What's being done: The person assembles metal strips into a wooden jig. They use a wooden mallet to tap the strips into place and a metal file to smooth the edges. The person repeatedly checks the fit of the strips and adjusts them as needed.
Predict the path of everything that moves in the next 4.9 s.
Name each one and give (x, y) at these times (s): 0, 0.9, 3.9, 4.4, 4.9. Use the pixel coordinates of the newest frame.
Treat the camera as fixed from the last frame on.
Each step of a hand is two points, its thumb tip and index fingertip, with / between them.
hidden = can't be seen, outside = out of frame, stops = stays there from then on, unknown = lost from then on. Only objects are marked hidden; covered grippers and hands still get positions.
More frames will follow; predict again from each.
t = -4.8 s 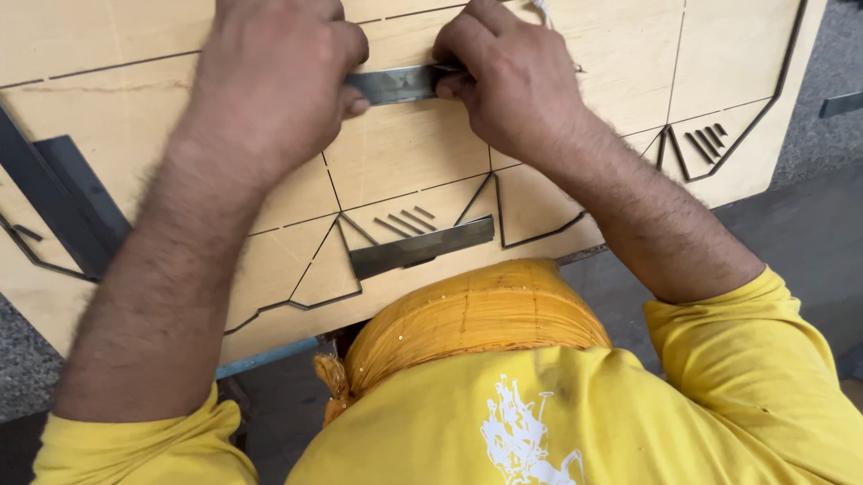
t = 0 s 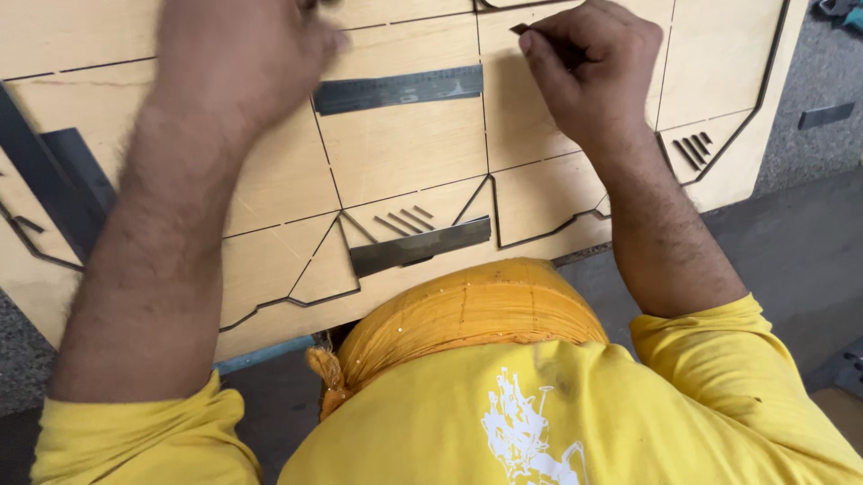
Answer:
flat steel strip: (399, 89) (403, 54) (393, 87) stops
thin dark metal marking tool: (566, 43) (555, 50) hidden (527, 33) (531, 40)
left hand: (347, 67)/(334, 38) (363, 57)/(350, 51) unknown

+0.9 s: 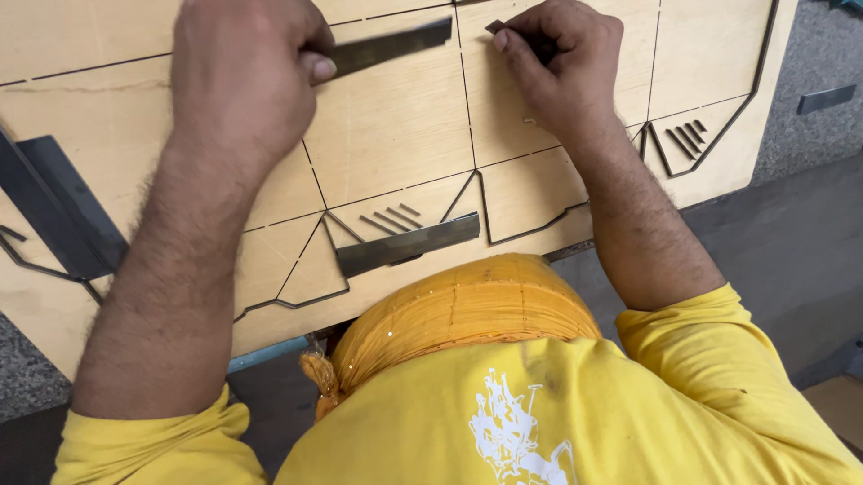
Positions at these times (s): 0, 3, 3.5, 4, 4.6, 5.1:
flat steel strip: (378, 50) (370, 84) (370, 84) (370, 84) (377, 58) outside
thin dark metal marking tool: (537, 40) hidden (506, 23) (511, 30) (522, 23) (519, 22)

